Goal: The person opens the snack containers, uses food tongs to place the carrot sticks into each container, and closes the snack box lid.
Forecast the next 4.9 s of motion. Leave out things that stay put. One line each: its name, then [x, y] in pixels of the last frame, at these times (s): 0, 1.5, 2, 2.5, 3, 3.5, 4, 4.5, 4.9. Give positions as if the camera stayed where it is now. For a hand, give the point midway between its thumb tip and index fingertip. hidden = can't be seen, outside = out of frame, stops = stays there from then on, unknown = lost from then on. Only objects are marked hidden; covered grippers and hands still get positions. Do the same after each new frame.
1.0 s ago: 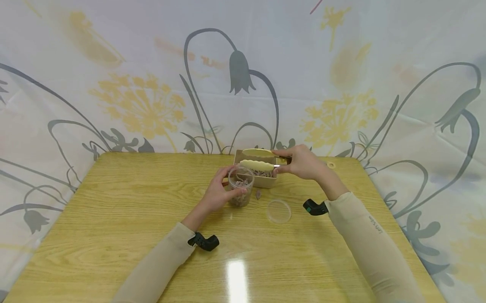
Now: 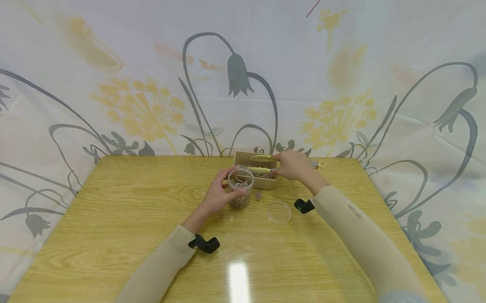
metal tongs with yellow tips: [278, 164] [274, 165] [276, 159] [283, 150] [286, 152] [277, 164] [276, 162] [276, 158] [268, 161]
right hand: [271, 165] [270, 169] [273, 163] [279, 151] [279, 154] [272, 166] [272, 165] [270, 160] [261, 165]

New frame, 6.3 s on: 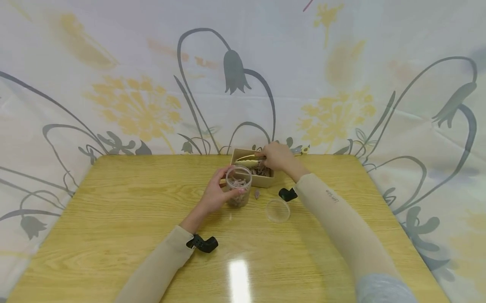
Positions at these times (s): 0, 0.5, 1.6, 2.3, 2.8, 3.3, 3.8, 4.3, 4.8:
metal tongs with yellow tips: [264, 158] [267, 155] [271, 170] [273, 168] [287, 155] [280, 156] [274, 160] [276, 160] [281, 157]
right hand: [260, 160] [262, 154] [263, 171] [267, 168] [280, 158] [278, 161] [272, 165] [273, 165] [277, 160]

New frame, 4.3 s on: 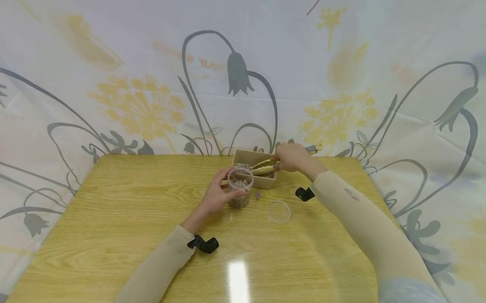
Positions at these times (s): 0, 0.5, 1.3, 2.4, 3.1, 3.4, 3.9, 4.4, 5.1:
metal tongs with yellow tips: [278, 162] [282, 158] [284, 152] [274, 166] [265, 160] [257, 163] [260, 163] [269, 163] [306, 167]
right hand: [274, 167] [279, 162] [278, 154] [271, 169] [265, 170] [259, 169] [261, 170] [266, 170] [299, 167]

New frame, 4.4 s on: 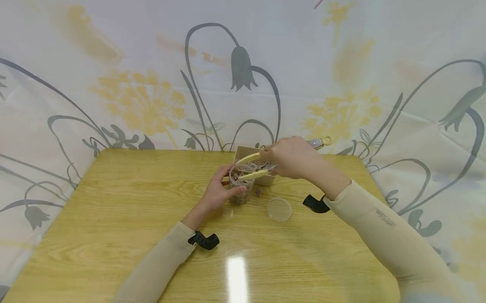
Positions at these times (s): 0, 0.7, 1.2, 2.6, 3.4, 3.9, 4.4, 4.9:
metal tongs with yellow tips: [272, 160] [309, 165] [321, 181] [326, 181] [327, 184] stops
right hand: [269, 167] [301, 165] [315, 177] [329, 171] [338, 173] [309, 184] [283, 200] [281, 207]

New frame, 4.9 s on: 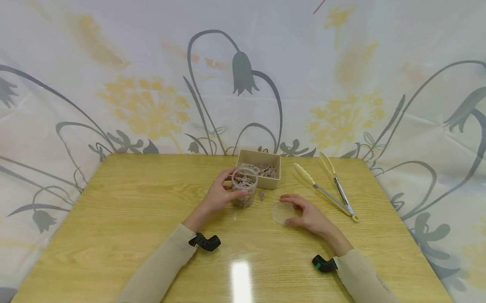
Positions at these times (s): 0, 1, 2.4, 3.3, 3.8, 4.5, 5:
round clear plastic lid: [283, 212] [284, 213] [278, 188] [247, 176] [245, 177] [250, 177] [256, 182]
left hand: [246, 179] [246, 184] [246, 185] [246, 185] [246, 187] [247, 187] [249, 191]
right hand: [284, 210] [284, 212] [280, 187] [250, 177] [246, 178] [253, 176] [259, 183]

